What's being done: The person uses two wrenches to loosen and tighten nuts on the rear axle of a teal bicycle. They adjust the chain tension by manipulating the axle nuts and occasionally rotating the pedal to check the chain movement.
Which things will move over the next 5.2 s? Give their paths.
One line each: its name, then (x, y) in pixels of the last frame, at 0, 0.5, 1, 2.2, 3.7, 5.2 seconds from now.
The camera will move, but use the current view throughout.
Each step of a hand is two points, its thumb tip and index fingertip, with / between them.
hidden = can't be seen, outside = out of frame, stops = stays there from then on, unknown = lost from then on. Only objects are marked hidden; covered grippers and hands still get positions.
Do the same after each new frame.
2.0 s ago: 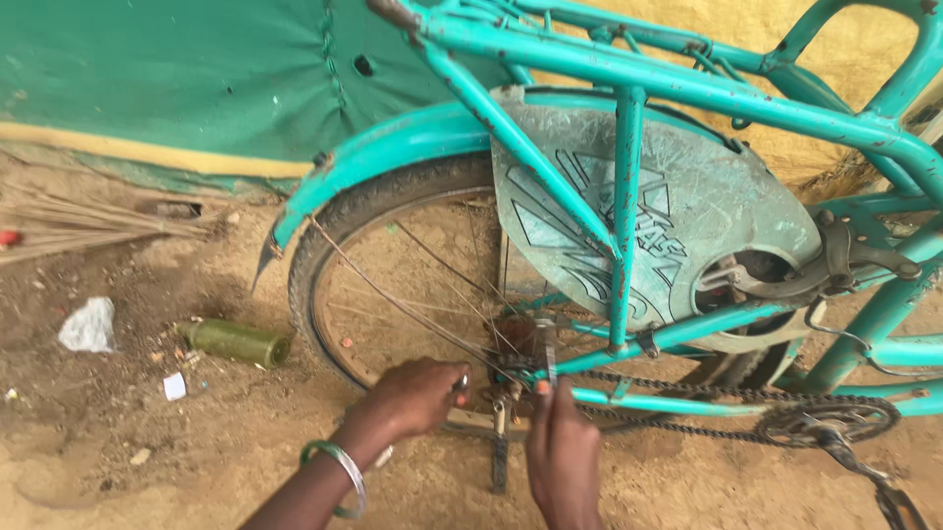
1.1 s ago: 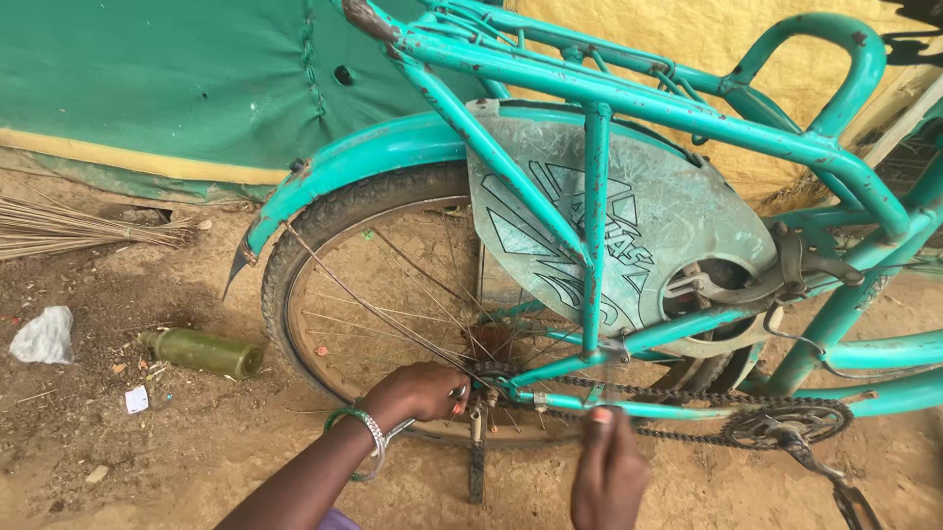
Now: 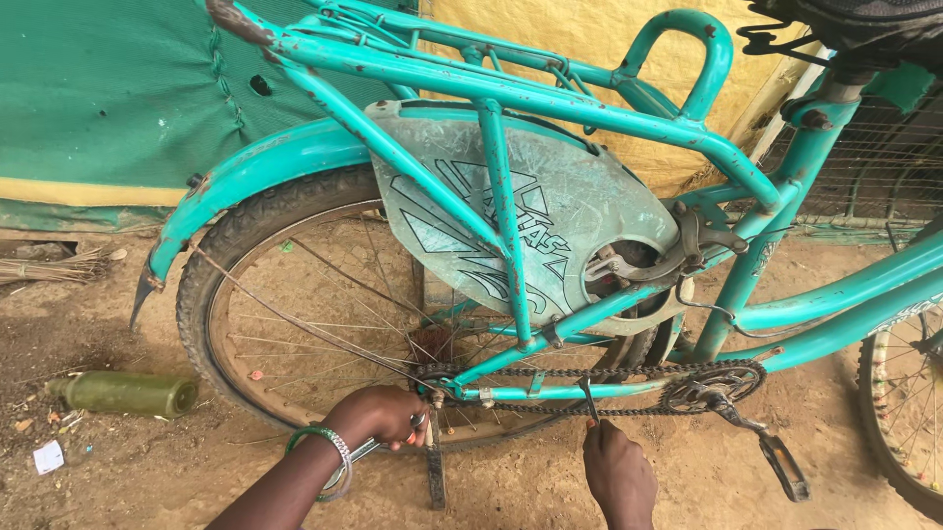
small silver wrench: (591, 403) (578, 388) (555, 384) (562, 390) (603, 391) (603, 386)
long silver wrench: (374, 443) (371, 442) (368, 440) (361, 438) (588, 437) (596, 451)
left hand: (405, 437)/(417, 441) (397, 436)/(410, 442) (399, 432)/(408, 439) (399, 434)/(406, 438) (593, 363)/(613, 356) (578, 381)/(596, 383)
right hand: (592, 423)/(597, 439) (581, 411)/(587, 416) (561, 391)/(562, 390) (567, 392)/(568, 394) (619, 408)/(618, 402) (605, 393)/(603, 375)

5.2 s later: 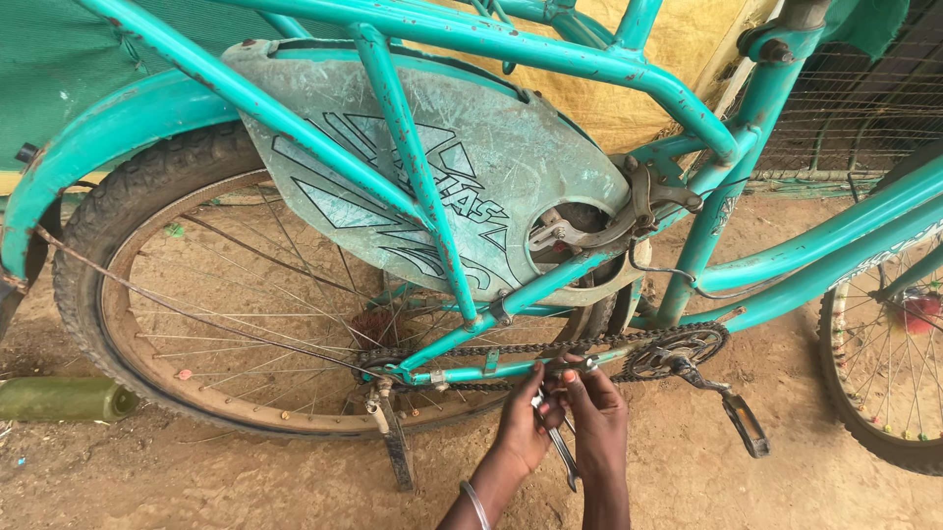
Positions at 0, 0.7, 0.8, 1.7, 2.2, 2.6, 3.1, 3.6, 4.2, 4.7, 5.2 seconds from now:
small silver wrench: (567, 370) (575, 374) (569, 372) (543, 360) (529, 376) (589, 375) (640, 357) (616, 334) (607, 321) (615, 338) (654, 345)
long silver wrench: (558, 440) (552, 492) (552, 498) (543, 498) (543, 486) (589, 464) (567, 467) (559, 470) (571, 475) (571, 480) (559, 475)
left hand: (538, 366)/(560, 366) (534, 399)/(567, 413) (527, 394)/(561, 406) (516, 396)/(550, 412) (515, 396)/(541, 406) (539, 378)/(575, 397) (530, 384)/(558, 376) (524, 391)/(550, 380) (539, 396)/(567, 390) (539, 395)/(558, 384) (528, 397)/(543, 381)
right hand: (569, 376)/(568, 357) (576, 376)/(570, 380) (569, 378)/(566, 383) (544, 360)/(545, 368) (532, 378)/(532, 383) (594, 384)/(589, 375) (627, 354)/(646, 353) (605, 332)/(630, 318) (597, 328)/(615, 312) (601, 334)/(630, 322) (646, 341)/(669, 335)

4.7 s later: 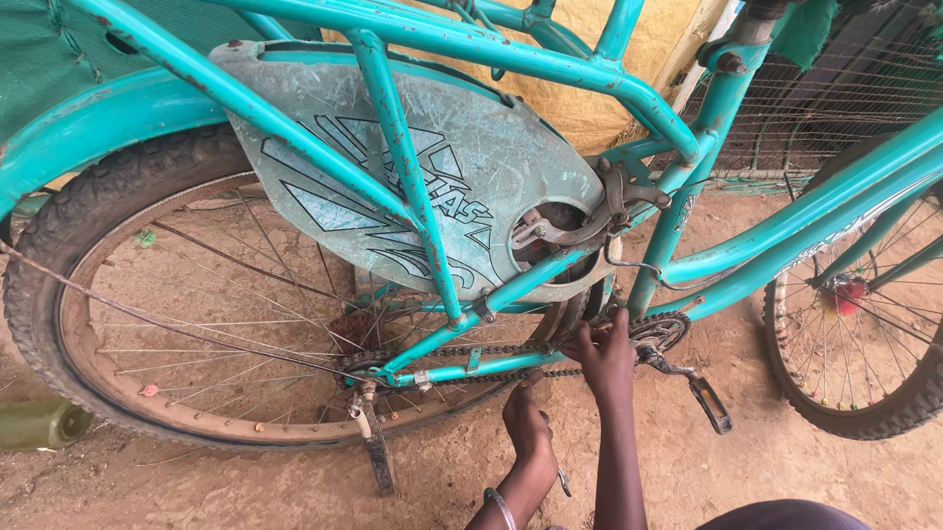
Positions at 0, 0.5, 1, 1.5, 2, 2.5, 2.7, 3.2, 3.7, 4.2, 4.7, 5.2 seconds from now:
small silver wrench: (595, 330) (633, 333) (608, 331) (595, 311) (599, 323) (600, 330) (552, 345) (564, 335) (559, 331) (543, 344) (531, 342) (553, 343)
long silver wrench: (558, 468) (548, 464) (551, 465) (550, 465) (555, 468) (552, 466) (549, 468) (525, 460) (513, 464) (509, 470) (511, 461) (503, 449)
left hand: (524, 389)/(541, 377) (514, 391)/(527, 375) (518, 394)/(536, 380) (517, 389)/(535, 376) (522, 386)/(538, 375) (521, 386)/(534, 375) (516, 388)/(526, 387) (492, 388)/(499, 378) (479, 393)/(488, 379) (471, 401)/(485, 389) (478, 390)/(487, 382) (463, 388)/(468, 401)
right hand: (582, 326)/(608, 313) (626, 330)/(646, 324) (595, 334)/(628, 317) (582, 327)/(602, 317) (585, 329)/(612, 309) (592, 330)/(624, 306) (552, 346)/(579, 315) (563, 329)/(577, 320) (546, 332)/(560, 325) (536, 341)/(557, 326) (532, 336)/(553, 322) (544, 336)/(559, 327)

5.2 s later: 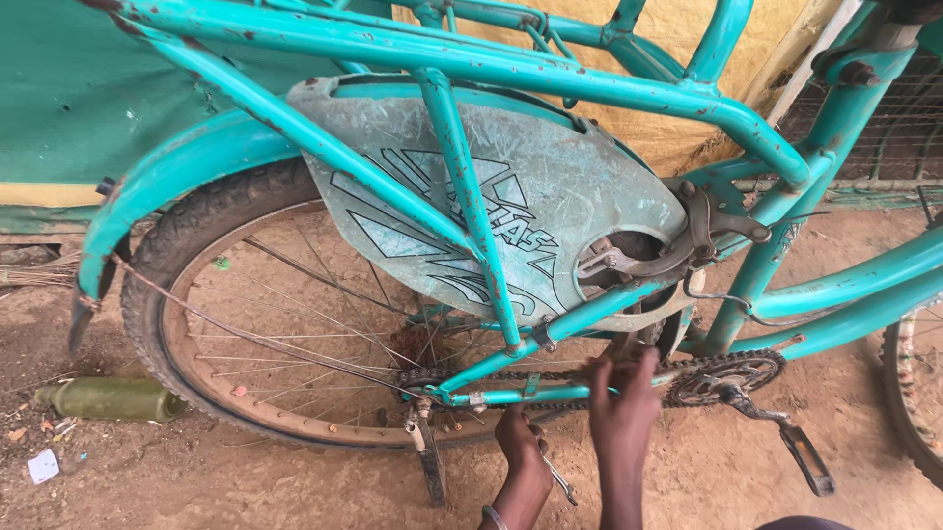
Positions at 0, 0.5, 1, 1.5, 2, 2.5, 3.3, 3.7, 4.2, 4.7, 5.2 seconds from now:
small silver wrench: (616, 368) (664, 366) (661, 368) (662, 366) (664, 374) (678, 380) (690, 390) (702, 389) (685, 394) (702, 397) (665, 358)
long silver wrench: (556, 471) (555, 478) (561, 481) (570, 493) (575, 500) (572, 498) hidden hidden hidden hidden (570, 484)
left hand: (517, 403)/(522, 417) (518, 407)/(525, 422) (519, 402)/(529, 418) (524, 416)/(541, 416) (531, 420)/(548, 417) (529, 420)/(546, 417) (531, 415)/(545, 414) (535, 406)/(548, 405) stops
right hand: (606, 360)/(623, 352) (650, 365)/(680, 351) (651, 366)/(677, 352) (657, 362)/(683, 350) (663, 373)/(653, 366) (674, 375)/(662, 373) (688, 388)/(676, 384) (694, 390)/(692, 378) (686, 390)/(687, 388) (690, 392)/(681, 385) (652, 364)/(650, 367)

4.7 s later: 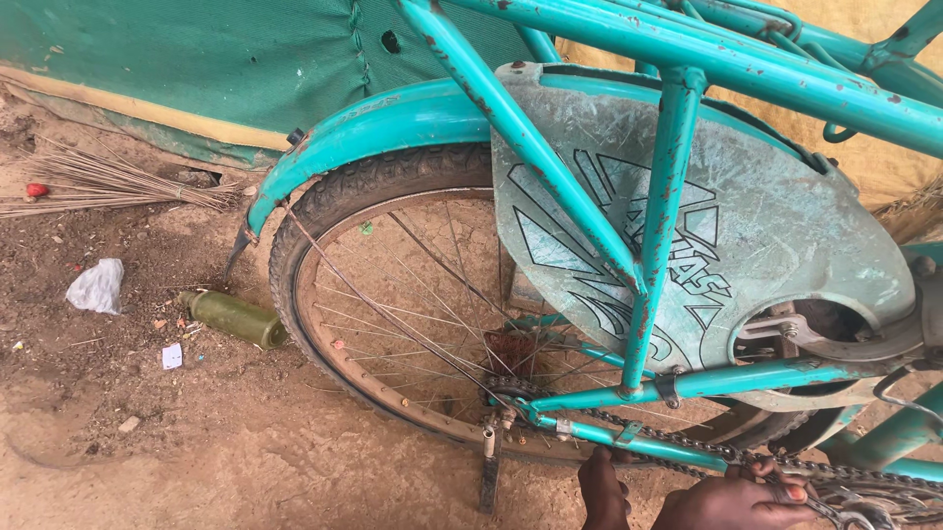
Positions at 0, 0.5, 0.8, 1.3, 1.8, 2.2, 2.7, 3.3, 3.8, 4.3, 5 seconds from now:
small silver wrench: (813, 502) (790, 447) (822, 480) (669, 436) (602, 438) (601, 436) (565, 426) (555, 419) (559, 413) (554, 407) (563, 413)
long silver wrench: hidden outside (582, 524) (570, 504) (563, 503) (580, 511) (552, 514) (548, 519) (550, 512) (552, 509) (561, 501)
left hand: (608, 444)/(621, 448) (605, 445)/(618, 449) (552, 431)/(571, 440) (538, 418)/(550, 427) (534, 418)/(550, 426) (545, 427)/(554, 437) (496, 435)/(514, 427) (495, 419)/(508, 407) (497, 415)/(507, 405) (494, 411)/(513, 409) (514, 417)/(517, 409)
right hand: (800, 491)/(786, 477) (773, 449)/(766, 451) (812, 464)/(787, 466) (668, 430)/(657, 420) (614, 439)/(620, 430) (628, 438)/(627, 427) (589, 429)/(587, 422) (591, 424)/(589, 414) (590, 420)/(588, 409) stops

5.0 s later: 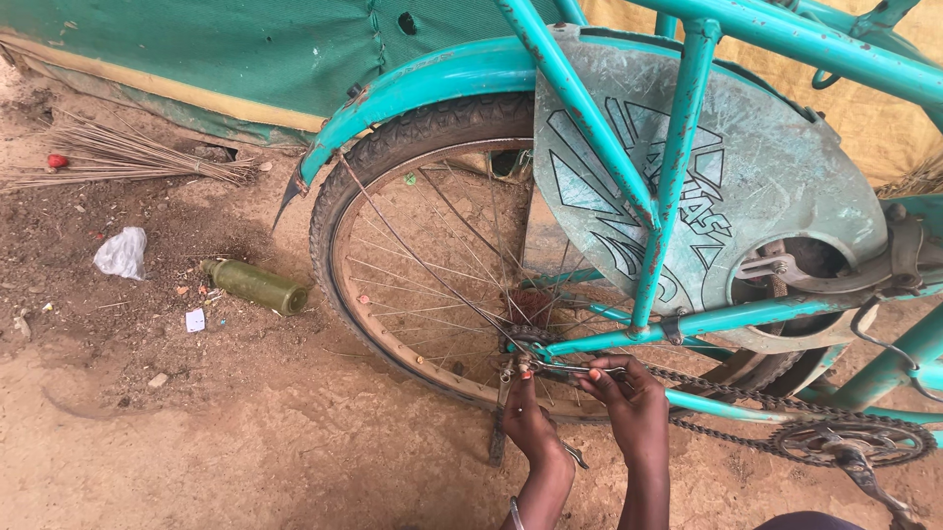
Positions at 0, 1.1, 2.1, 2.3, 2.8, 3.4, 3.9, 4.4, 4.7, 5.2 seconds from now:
small silver wrench: (575, 370) (536, 331) (537, 329) (539, 332) (541, 336) (559, 315) (555, 310) (563, 312) (561, 311) (569, 316)
long silver wrench: (572, 450) (568, 448) (507, 398) (511, 387) (512, 388) (508, 374) (504, 373) (498, 365) (490, 346) hidden
left hand: (527, 375)/(530, 370) (519, 371)/(525, 363) (484, 331)/(507, 328) (515, 339)/(521, 331) (533, 362)/(531, 352) (529, 346)/(523, 340) (519, 337)/(516, 325) (520, 335)/(519, 321) (514, 323)/(514, 321) (448, 322)/(471, 361)
right hand: (596, 371)/(594, 363) (544, 324)/(543, 314) (540, 322)/(539, 290) (542, 324)/(542, 305) (542, 332)/(547, 310) (573, 306)/(577, 293) (579, 302)/(587, 295) stops

